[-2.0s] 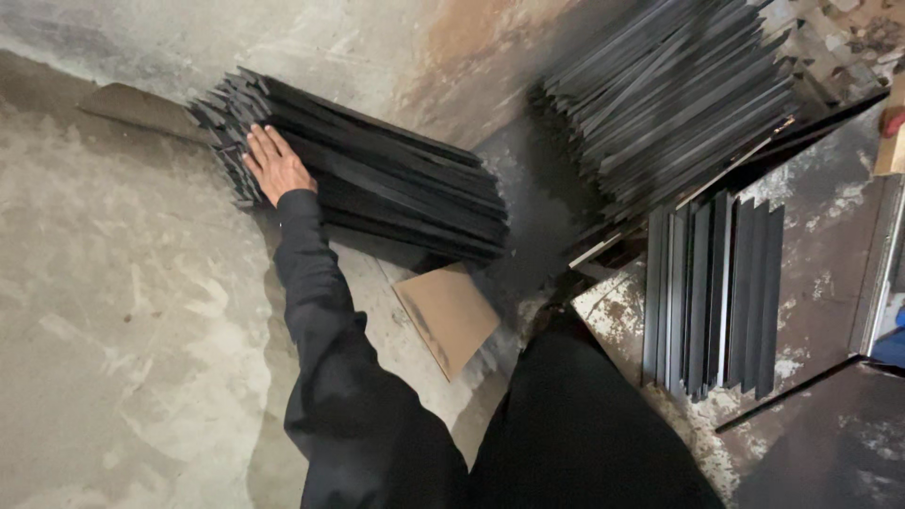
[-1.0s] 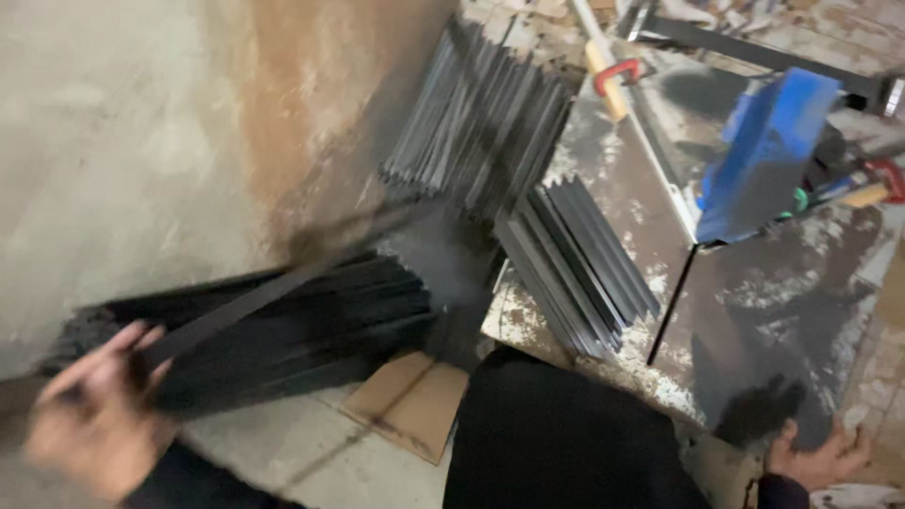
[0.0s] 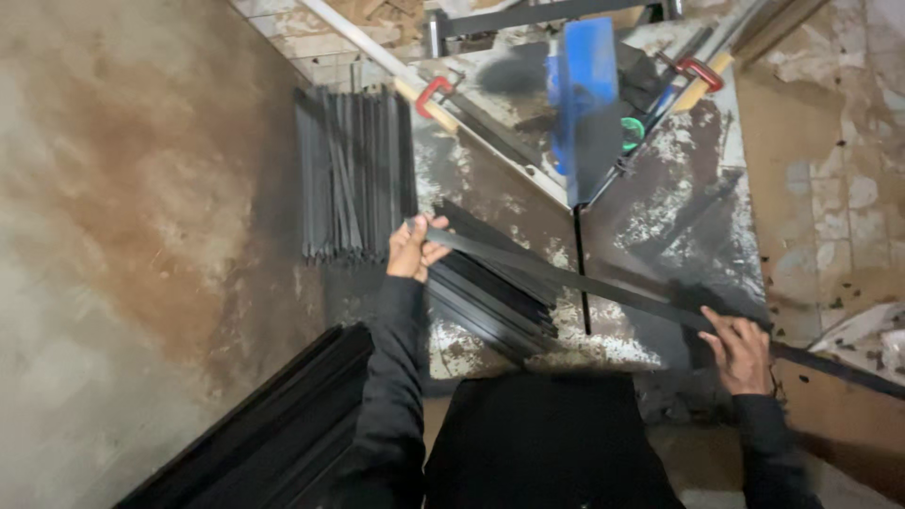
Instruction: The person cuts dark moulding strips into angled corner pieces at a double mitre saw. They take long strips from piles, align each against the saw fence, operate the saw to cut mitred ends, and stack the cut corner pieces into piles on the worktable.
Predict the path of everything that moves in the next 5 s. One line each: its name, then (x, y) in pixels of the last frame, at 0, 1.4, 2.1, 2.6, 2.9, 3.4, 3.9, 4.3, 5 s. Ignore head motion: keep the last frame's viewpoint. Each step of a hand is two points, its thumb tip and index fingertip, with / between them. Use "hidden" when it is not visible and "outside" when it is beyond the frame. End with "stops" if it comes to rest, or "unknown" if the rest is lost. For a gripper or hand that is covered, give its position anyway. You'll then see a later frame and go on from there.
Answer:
long dark moulding strip: (651, 304) (641, 267) (653, 291) (721, 467) (662, 452) (612, 343) (595, 324) (593, 307) (667, 368)
short mitred dark strip: hidden hidden hidden (501, 335) (503, 362) hidden hidden hidden hidden
left hand: (421, 216)/(432, 214) (540, 208)/(507, 170) (540, 211)/(504, 175) (516, 352)/(501, 318) (539, 379)/(522, 343) (539, 275)/(514, 247) (538, 273)/(506, 239) (540, 260)/(507, 225) (525, 294)/(505, 264)
right hand: (700, 333)/(704, 306) (646, 292)/(653, 280) (696, 340)/(707, 330) (689, 446)/(698, 431) (625, 423)/(643, 403) (657, 382)/(664, 368) (638, 370)/(646, 357) (680, 388)/(696, 381) (700, 407)/(710, 393)

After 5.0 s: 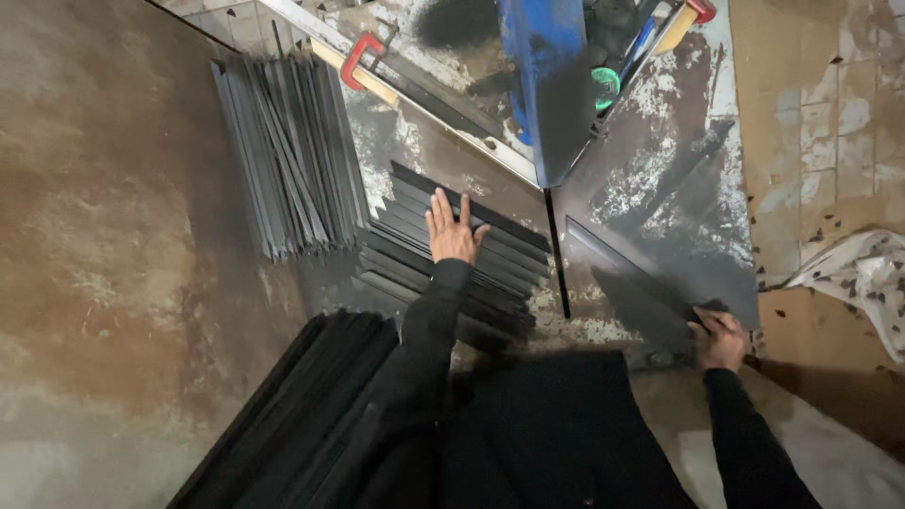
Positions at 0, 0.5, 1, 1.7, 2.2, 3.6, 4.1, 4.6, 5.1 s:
long dark moulding strip: (648, 280) (541, 220) (485, 188) (471, 149) (471, 171) (455, 228) (455, 228) hidden hidden
long dark moulding strip: hidden hidden hidden hidden hidden hidden hidden outside (231, 375)
short mitred dark strip: (470, 206) (473, 231) (474, 237) hidden hidden hidden hidden hidden hidden
left hand: (489, 220)/(463, 189) (527, 239)/(501, 205) (504, 191)/(462, 158) (495, 163)/(451, 127) (487, 183)/(456, 149) outside outside (181, 508)/outside outside
right hand: (683, 315)/(692, 299) (592, 259)/(610, 246) (568, 214)/(567, 215) (705, 288)/(717, 293) (659, 263)/(675, 256) unknown

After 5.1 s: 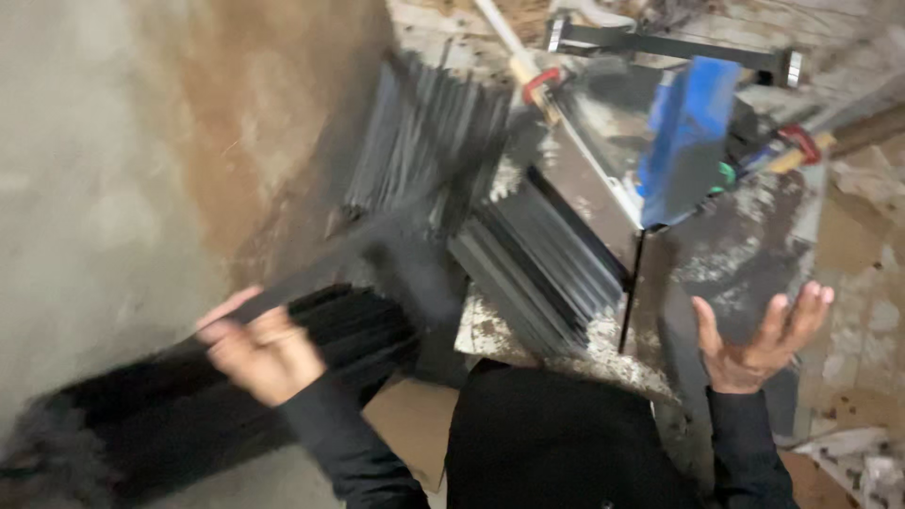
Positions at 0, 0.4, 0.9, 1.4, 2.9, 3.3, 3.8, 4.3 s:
long dark moulding strip: (361, 238) (694, 338) (683, 346) (677, 344) (750, 504) outside outside (616, 415)
short mitred dark strip: hidden hidden hidden hidden (559, 264) (529, 337) (533, 335) hidden
left hand: (222, 335)/(227, 318) (505, 198)/(506, 199) (586, 228)/(572, 188) (582, 227)/(566, 187) (566, 273)/(554, 235) (535, 344)/(527, 311) (538, 364)/(531, 322) (573, 340)/(557, 340)
right hand: (704, 307)/(777, 298) (730, 382)/(745, 358) (680, 362)/(689, 346) (671, 354)/(682, 342) (714, 470)/(729, 458) (683, 503)/(700, 494) (672, 491)/(682, 465) (618, 438)/(630, 406)

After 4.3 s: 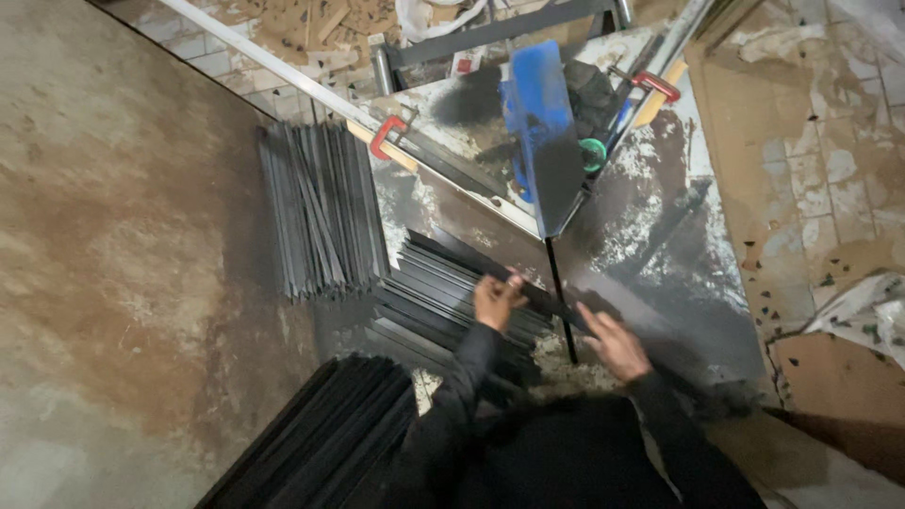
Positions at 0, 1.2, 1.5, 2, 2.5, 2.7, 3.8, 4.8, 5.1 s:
long dark moulding strip: (580, 320) (567, 258) (563, 235) (547, 232) (553, 223) (551, 222) (553, 226) (564, 234) (645, 318)
left hand: (515, 272)/(504, 278) (503, 221)/(469, 189) (500, 197)/(467, 166) (494, 196)/(457, 165) (495, 189)/(459, 159) (495, 190)/(458, 161) (499, 195)/(461, 164) (505, 200)/(466, 167) (477, 229)/(471, 202)
right hand: (591, 339)/(589, 306) (637, 305)/(642, 300) (634, 277)/(640, 278) (620, 277)/(624, 263) (624, 267)/(628, 259) (624, 269)/(627, 256) (648, 283)/(655, 271) (655, 296)/(664, 279) (680, 349)/(687, 331)

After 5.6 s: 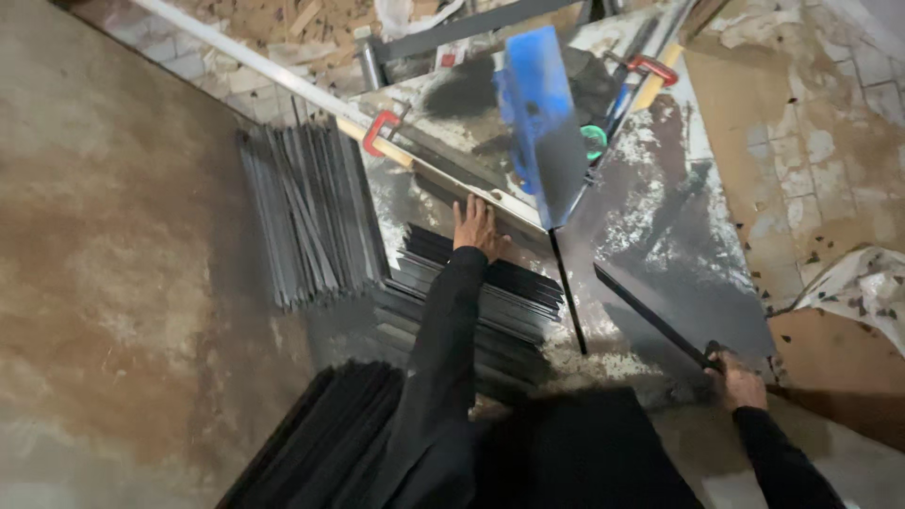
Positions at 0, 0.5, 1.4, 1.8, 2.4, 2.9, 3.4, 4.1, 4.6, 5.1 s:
long dark moulding strip: (658, 322) (626, 285) (506, 184) (498, 178) (492, 171) (469, 116) (477, 171) (483, 214) hidden hidden
stack of short mitred strips: (467, 318) (467, 318) (467, 318) (467, 318) (467, 318) (467, 318) (467, 318) (467, 318) (467, 318) (453, 284)
short mitred dark strip: (482, 204) (487, 228) hidden hidden hidden hidden hidden hidden hidden hidden
left hand: (511, 237)/(490, 199) (528, 259)/(499, 226) (510, 186)/(470, 162) (502, 174)/(461, 156) (524, 184)/(483, 154) (502, 133)/(462, 102) (499, 186)/(477, 155) (465, 224)/(467, 207) (469, 293)/(473, 274) (451, 332)/(408, 337)
right hand: (701, 355)/(711, 341) (662, 323)/(668, 301) (561, 218)/(568, 218) (554, 206)/(556, 209) (665, 232)/(665, 246) (693, 231)/(694, 253) (638, 267)/(643, 275) (558, 241)/(554, 231) (556, 244)/(556, 233) (514, 260)/(520, 221)

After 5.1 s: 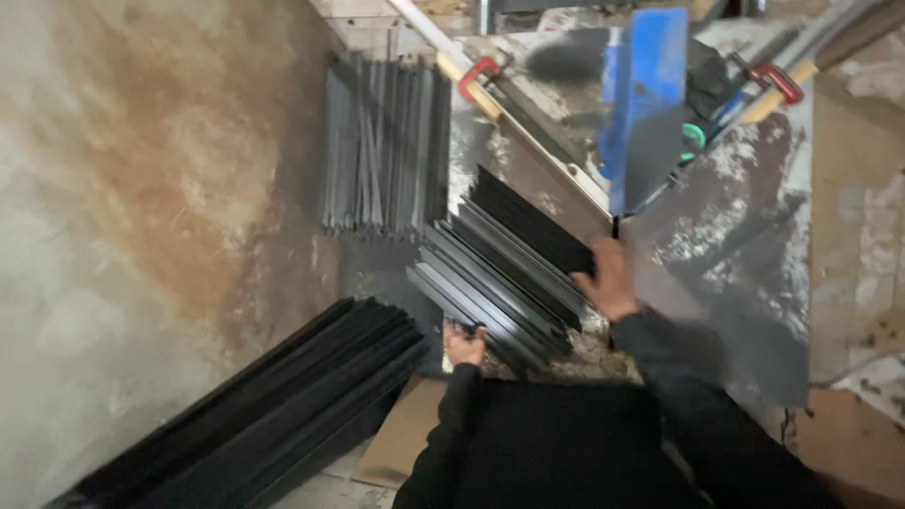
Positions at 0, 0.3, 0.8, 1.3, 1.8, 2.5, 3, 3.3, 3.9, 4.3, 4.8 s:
stack of short mitred strips: (505, 276) (499, 282) (521, 284) (526, 281) (529, 281) (532, 287) (560, 310) (568, 316) (567, 322) stops
short mitred dark strip: hidden hidden hidden hidden hidden hidden hidden hidden (589, 285) (609, 290) (674, 214)
left hand: (487, 321)/(443, 313) (508, 313)/(455, 309) (531, 313)/(529, 305) (545, 278)/(531, 280) (455, 306)/(440, 238) (487, 323)/(509, 270) (532, 343)/(551, 297) (548, 354)/(562, 304) (547, 355)/(541, 295) (534, 283)/(523, 261) (605, 245)/(604, 237)
right hand: (576, 270)/(595, 233) (486, 267)/(515, 203) (525, 323)/(512, 248) (525, 313)/(510, 248) (519, 338)/(513, 255) (535, 338)/(527, 259) (559, 360)/(553, 280) (570, 362)/(561, 283) (592, 295)/(597, 278) (625, 296)/(615, 282) (674, 205)/(715, 176)

